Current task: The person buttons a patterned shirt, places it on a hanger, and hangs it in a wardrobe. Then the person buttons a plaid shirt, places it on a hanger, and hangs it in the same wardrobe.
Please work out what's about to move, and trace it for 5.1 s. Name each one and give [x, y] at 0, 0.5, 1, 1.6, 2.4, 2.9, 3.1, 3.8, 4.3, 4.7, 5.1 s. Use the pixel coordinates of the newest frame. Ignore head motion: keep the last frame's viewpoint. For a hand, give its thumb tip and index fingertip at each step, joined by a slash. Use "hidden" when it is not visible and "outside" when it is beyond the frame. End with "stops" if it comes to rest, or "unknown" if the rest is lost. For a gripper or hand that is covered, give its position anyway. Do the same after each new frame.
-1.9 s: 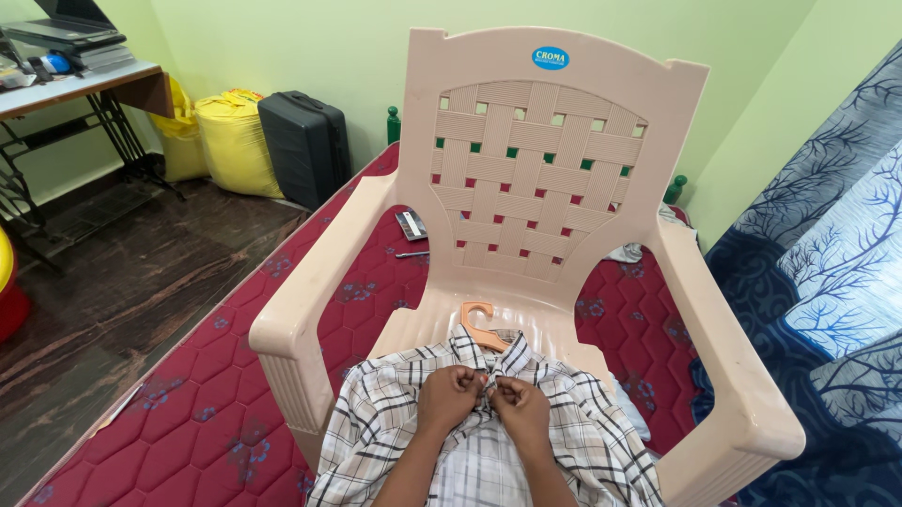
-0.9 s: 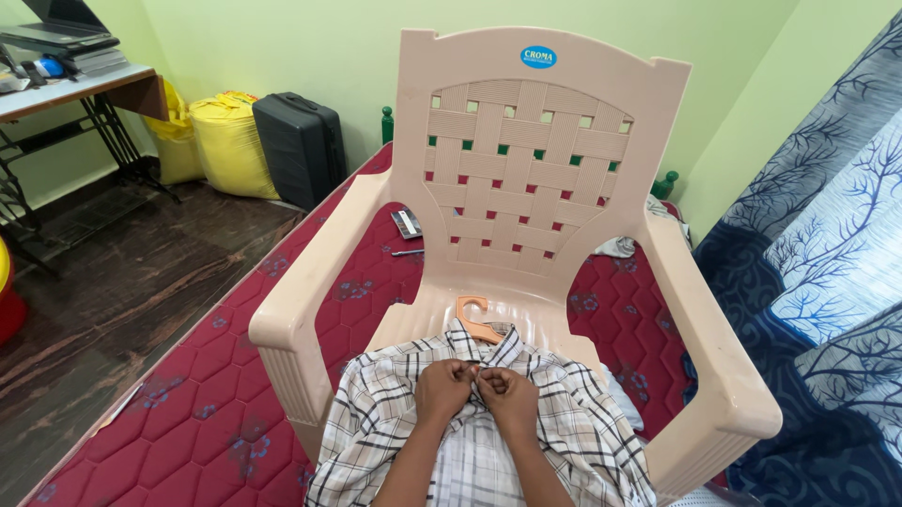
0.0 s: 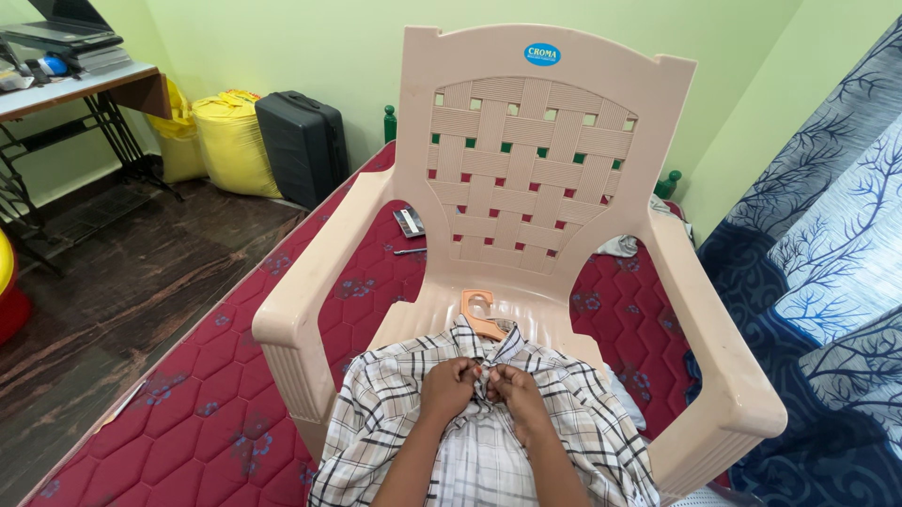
left hand: [476, 368]/[476, 370] [485, 309]/[479, 310] [476, 347]/[480, 331] [458, 392]/[457, 395] [484, 378]/[482, 380] [486, 381]/[484, 382] [483, 381]/[483, 382] [484, 383]/[482, 384] [487, 380]/[479, 380] [481, 381]/[479, 375] [484, 346]/[477, 341]
right hand: [489, 372]/[486, 379] [515, 380]/[532, 383] [493, 397]/[497, 391] [488, 395]/[495, 396] [496, 386]/[499, 386] [497, 378]/[499, 378] [496, 381]/[493, 380] [498, 382]/[492, 386] [491, 389]/[494, 388] [491, 391]/[489, 396] [501, 428]/[516, 429]

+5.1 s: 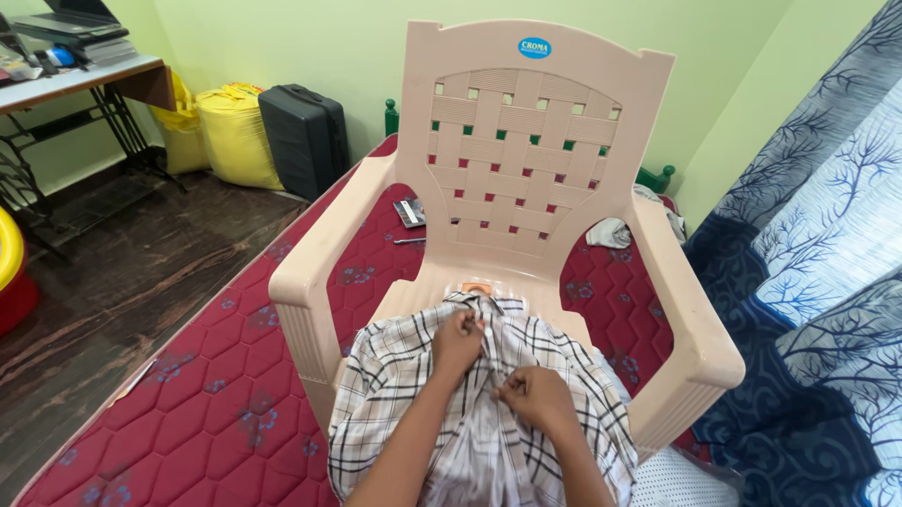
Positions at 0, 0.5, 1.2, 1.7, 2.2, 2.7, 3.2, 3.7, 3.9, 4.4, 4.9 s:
left hand: [481, 322]/[474, 318] [470, 317]/[473, 302] [468, 372]/[465, 375] [478, 366]/[468, 369] [478, 372]/[475, 375] [475, 371]/[473, 376] [476, 373]/[476, 374] [478, 373]/[473, 371] [473, 369]/[462, 358] [474, 364]/[464, 357] [479, 292]/[475, 279]
right hand: [495, 394]/[509, 396] [490, 373]/[496, 367] [486, 372]/[491, 377] [484, 374]/[486, 376] [490, 371]/[495, 371] [484, 374]/[486, 370] [493, 371]/[486, 380] [482, 382]/[483, 380] [480, 382]/[481, 381] [479, 381]/[485, 382] [487, 363]/[496, 359]

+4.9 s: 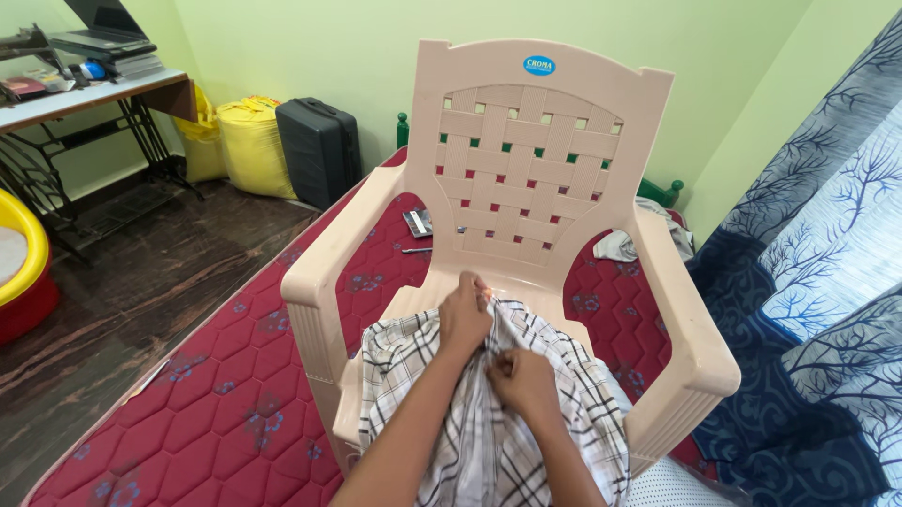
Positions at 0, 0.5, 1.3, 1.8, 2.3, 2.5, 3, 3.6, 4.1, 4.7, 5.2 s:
left hand: [481, 299]/[478, 286] [461, 335]/[469, 319] [440, 397]/[445, 389] [477, 381]/[461, 376] [481, 397]/[479, 392] [485, 401]/[480, 394] [465, 336]/[461, 335] [471, 370]/[472, 363] [473, 373]/[476, 365] [475, 376]/[478, 368] [473, 369]/[471, 361]
right hand: [488, 369]/[497, 365] [489, 369]/[495, 370] [486, 390]/[487, 368] [484, 389]/[487, 371] [490, 390]/[492, 378] [490, 390]/[490, 377] [532, 338]/[535, 336] [483, 375]/[486, 370] [488, 373]/[494, 366] [486, 376]/[501, 362] [476, 381]/[493, 367]

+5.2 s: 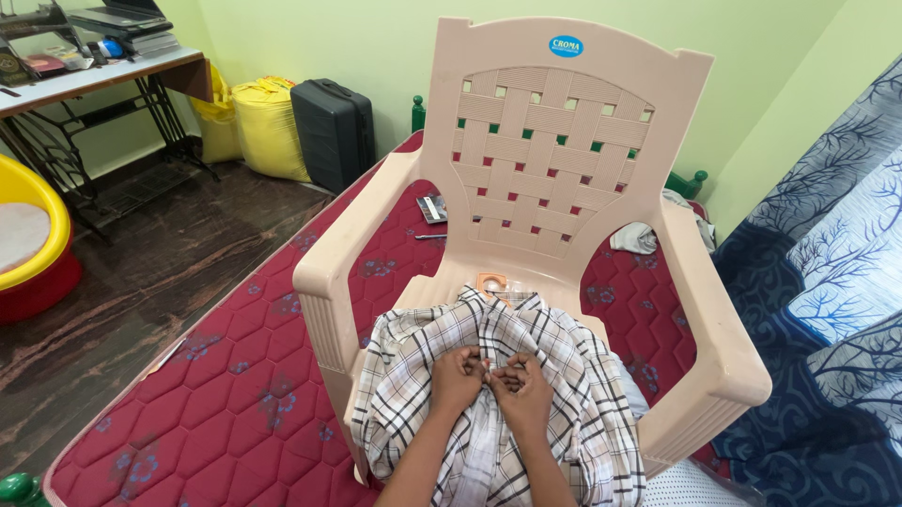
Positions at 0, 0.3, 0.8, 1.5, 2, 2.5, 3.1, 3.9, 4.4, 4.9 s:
left hand: [486, 363]/[484, 354] [487, 363]/[482, 350] [487, 368]/[475, 351] [504, 312]/[490, 300] [499, 345]/[503, 317] [443, 379]/[454, 369] [479, 378]/[468, 371] [491, 383]/[492, 382] [496, 397]/[494, 395] [499, 381]/[493, 383]
right hand: [489, 376]/[507, 362] [494, 375]/[511, 364] [497, 377]/[510, 378] [521, 381]/[522, 374] [509, 380]/[516, 377] [512, 382]/[520, 380] stops

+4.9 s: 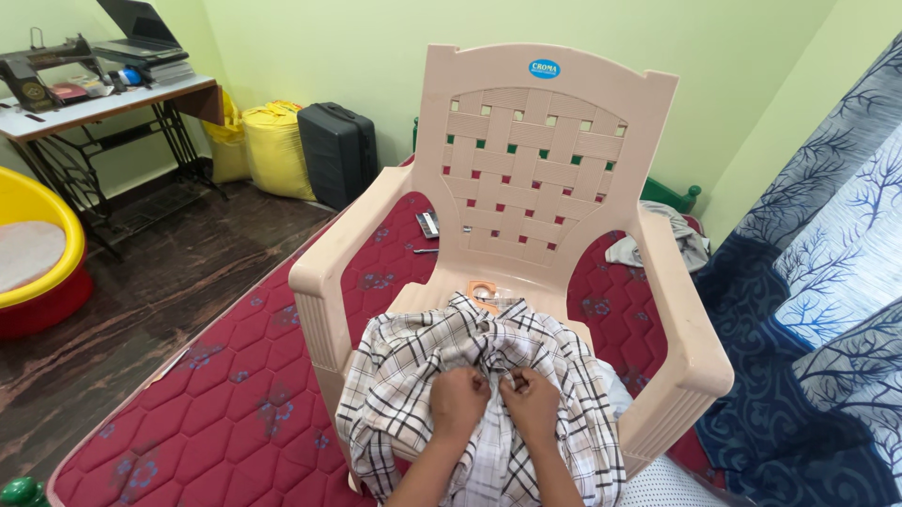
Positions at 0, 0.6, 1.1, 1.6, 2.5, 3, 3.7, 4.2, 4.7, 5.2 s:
left hand: [487, 381]/[482, 383] [486, 383]/[483, 382] [487, 384]/[484, 381] [483, 385]/[482, 380] [483, 383]/[483, 378] [484, 384]/[483, 380] [485, 375]/[475, 359] [502, 298]/[500, 285] [431, 387]/[456, 354] [462, 372]/[452, 370]
right hand: [502, 380]/[512, 376] [501, 384]/[503, 377] [496, 385]/[500, 376] [504, 378]/[494, 387] [499, 384]/[495, 383] [492, 388]/[492, 388] [493, 382]/[495, 391] [518, 343]/[532, 350] [499, 379]/[516, 379] [504, 380]/[517, 377]

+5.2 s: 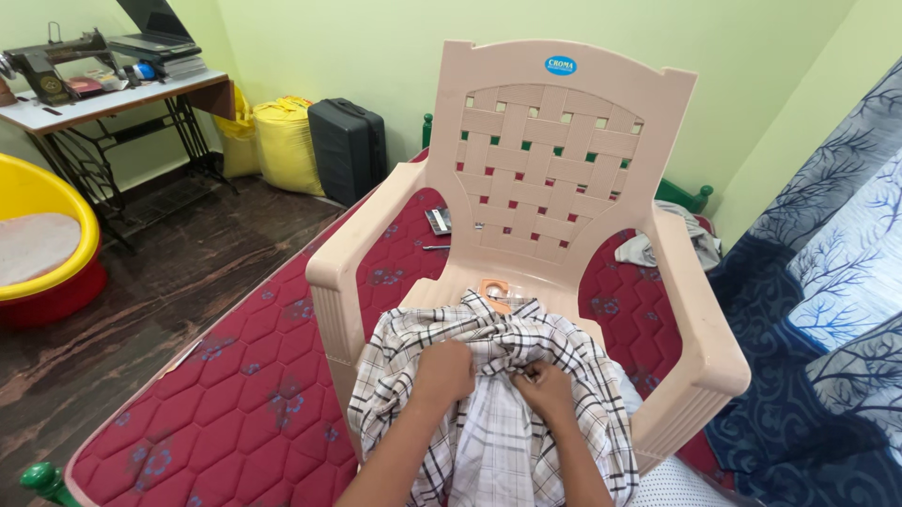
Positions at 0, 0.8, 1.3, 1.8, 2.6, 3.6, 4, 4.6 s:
left hand: [472, 368]/[461, 366] [503, 388]/[493, 388] [497, 385]/[491, 386] [495, 389]/[494, 389] [499, 382]/[493, 390] [502, 383]/[496, 389] [512, 368]/[508, 380] [500, 339]/[492, 346]
right hand: [514, 377]/[526, 373] [504, 386]/[508, 394] [505, 389]/[502, 388] [518, 386]/[505, 388] [501, 396]/[503, 388] [510, 385]/[504, 394] [518, 383]/[518, 380] [506, 400]/[519, 394]

